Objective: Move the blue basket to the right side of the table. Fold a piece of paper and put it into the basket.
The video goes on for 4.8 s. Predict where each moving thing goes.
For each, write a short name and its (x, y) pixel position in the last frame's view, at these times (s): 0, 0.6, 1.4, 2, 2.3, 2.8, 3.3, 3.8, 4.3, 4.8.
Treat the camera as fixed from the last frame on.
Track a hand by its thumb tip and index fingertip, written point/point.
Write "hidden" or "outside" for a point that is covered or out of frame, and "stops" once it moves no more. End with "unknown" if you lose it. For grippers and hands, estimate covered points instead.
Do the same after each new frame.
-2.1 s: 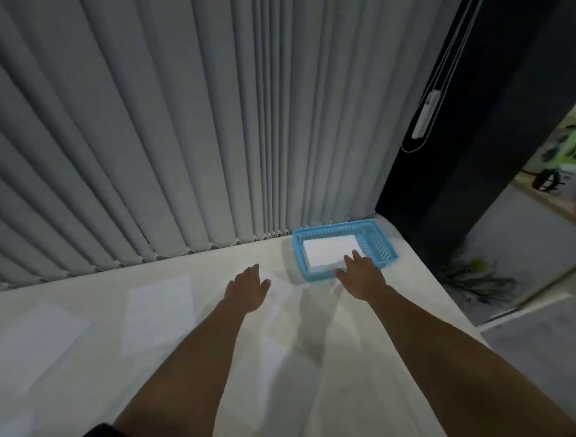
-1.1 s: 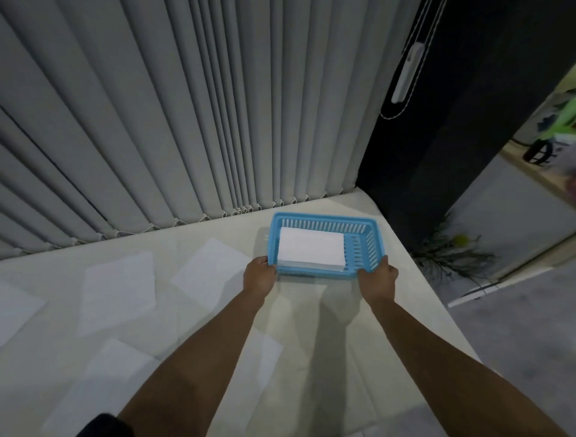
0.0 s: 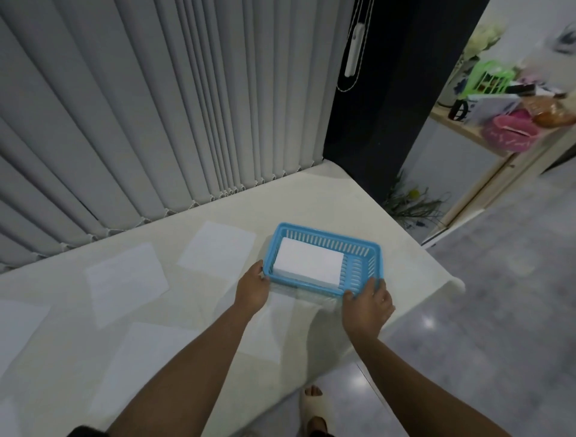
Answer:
white paper sheet: (259, 323) (259, 323) (257, 325) (261, 331) (258, 333) (259, 332) (240, 264) (288, 252) (311, 264) (310, 265)
left hand: (265, 276)/(271, 266) (214, 324)/(202, 313) (207, 324)/(209, 320) (274, 345)/(262, 348) (248, 338)/(240, 332) (241, 323)/(241, 327) (243, 268)/(241, 264) (257, 247)/(259, 250) (269, 249)/(276, 252) (261, 256)/(274, 251)
right hand: (350, 292)/(374, 279) (255, 292)/(245, 280) (232, 282)/(217, 280) (282, 304)/(282, 307) (284, 319)/(264, 310) (278, 304)/(256, 290) (264, 271)/(263, 290) (309, 259)/(309, 258) (340, 264)/(344, 267) (340, 260)/(342, 266)

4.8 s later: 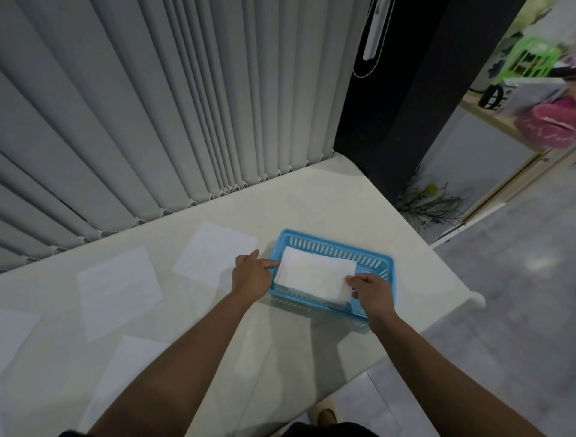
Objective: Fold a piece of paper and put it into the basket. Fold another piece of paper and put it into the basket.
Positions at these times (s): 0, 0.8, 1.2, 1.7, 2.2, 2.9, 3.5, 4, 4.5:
white paper sheet: (215, 256) (215, 256) (215, 256) (215, 256) (216, 259) (220, 263) (232, 253) (233, 262) (224, 259)
left hand: (261, 267)/(276, 261) (298, 274)/(296, 250) (302, 281)/(295, 252) (216, 267)/(205, 257) (194, 266)/(180, 257) (185, 257)/(194, 251) (231, 262)/(219, 260) (214, 264)/(214, 266) (223, 263)/(217, 260)
right hand: (348, 277)/(350, 285) (326, 285)/(336, 263) (324, 293)/(336, 266) (277, 245)/(276, 228) (219, 234)/(214, 224) (213, 227)/(203, 228) (252, 243)/(245, 246) (248, 241)/(241, 243) (238, 267)/(240, 284)

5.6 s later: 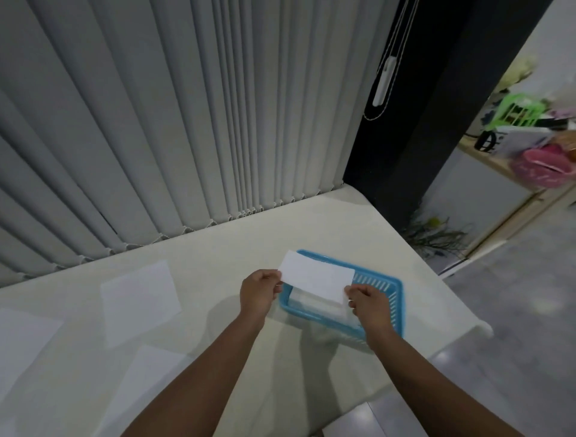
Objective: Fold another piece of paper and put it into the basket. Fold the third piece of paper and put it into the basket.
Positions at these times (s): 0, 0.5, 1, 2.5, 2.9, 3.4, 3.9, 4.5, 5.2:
blue plastic basket: (344, 296) (344, 296) (344, 296) (324, 292) (260, 298) (254, 306) stops
white paper sheet: (316, 276) (329, 291) (327, 292) (235, 303) stops
white paper sheet: (144, 392) (144, 392) (144, 392) (144, 392) (144, 392) (144, 392) (144, 392) (160, 408) (158, 418)
left hand: (277, 274)/(280, 274) (275, 290)/(289, 282) (279, 294)/(293, 291) (260, 288)/(268, 296) (191, 302)/(197, 297) (165, 329)/(161, 322) (106, 428)/(94, 414) (96, 429)/(103, 418) (134, 436)/(136, 416)
right hand: (347, 289)/(347, 292) (364, 300)/(361, 303) (359, 300)/(359, 306) (363, 303)/(376, 295) (296, 309)/(314, 296) (261, 333)/(276, 299) (166, 360)/(153, 344) (137, 361)/(130, 356) (178, 390)/(164, 382)

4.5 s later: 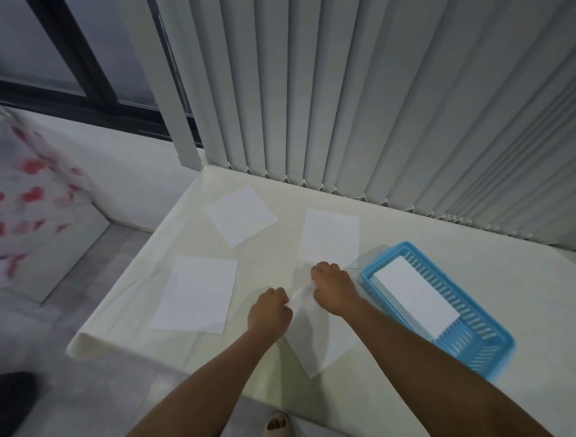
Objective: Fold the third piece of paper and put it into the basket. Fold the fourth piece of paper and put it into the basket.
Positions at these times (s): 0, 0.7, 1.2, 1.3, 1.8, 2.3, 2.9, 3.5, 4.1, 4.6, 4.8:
white paper sheet: (320, 329) (318, 336) (319, 336) (320, 336) (317, 274) (373, 271) (431, 280) (418, 295) (415, 294) (417, 291) (413, 289)
left hand: (281, 308)/(285, 304) (304, 335)/(306, 321) (308, 321)/(305, 317) (307, 321)/(308, 320) (312, 280)/(313, 276) (357, 268)/(360, 263) (391, 248)/(393, 258) (360, 261)/(377, 263) (365, 266)/(377, 262) (388, 277)/(389, 257) (354, 256)/(350, 242)
right hand: (321, 283)/(315, 276) (343, 328)/(332, 313) (336, 348)/(340, 322) (340, 347)/(343, 321) (330, 304)/(326, 314) (373, 285)/(369, 286) (452, 311)/(453, 316) (447, 326)/(446, 331) (444, 323)/(454, 325) (431, 310)/(443, 304) (415, 279)/(425, 274)

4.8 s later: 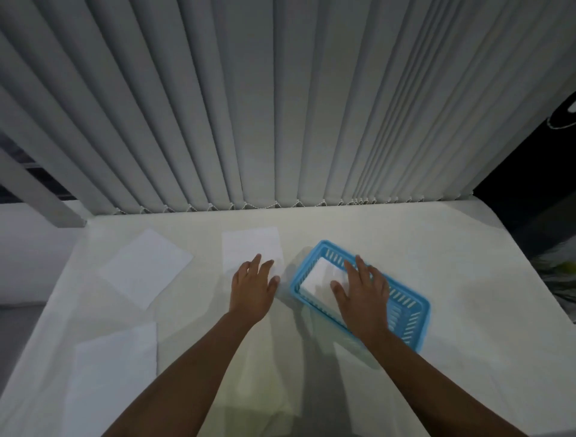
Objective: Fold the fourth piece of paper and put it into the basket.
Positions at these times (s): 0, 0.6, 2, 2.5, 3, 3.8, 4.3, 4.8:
white paper sheet: (253, 255) (251, 255) (261, 275) (268, 263) (270, 259) (342, 270) (342, 292) (341, 293)
left hand: (275, 275)/(270, 260) (224, 250)/(225, 241) (246, 262)/(247, 249) (243, 257)/(243, 258) (266, 267)/(268, 265) (306, 262)/(309, 267) (292, 271)/(308, 265) (290, 270)/(307, 267)
right hand: (334, 282)/(345, 270) (270, 237)/(272, 228) (267, 267)/(264, 259) (277, 257)/(271, 255) (279, 268)/(279, 276) (377, 303)/(378, 308) (381, 317)/(376, 320) (381, 317)/(374, 322)

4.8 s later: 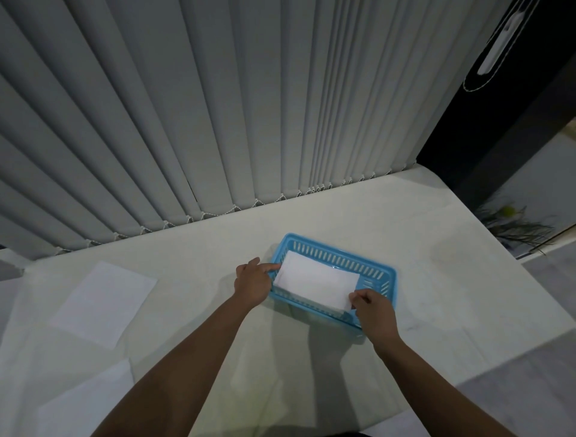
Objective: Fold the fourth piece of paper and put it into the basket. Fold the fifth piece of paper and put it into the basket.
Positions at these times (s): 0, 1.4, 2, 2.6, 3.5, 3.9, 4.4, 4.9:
blue plastic basket: (333, 282) (333, 282) (333, 285) (272, 308) (221, 356) stops
white paper sheet: (317, 280) (312, 281) (237, 317) stops
white paper sheet: (83, 405) (83, 405) (83, 405) (83, 405) (83, 405) (83, 405) (96, 436) outside
left hand: (260, 270)/(277, 263) (309, 286)/(301, 257) (264, 259)/(282, 272) (184, 303)/(209, 307) (103, 387)/(104, 371) outside/(14, 433) (58, 417)/(57, 388) outside
right hand: (355, 294)/(348, 301) (320, 296)/(332, 268) (369, 288)/(375, 279) (309, 299)/(320, 284) (208, 398)/(242, 349) (97, 408)/(93, 369) (108, 383)/(100, 369) outside

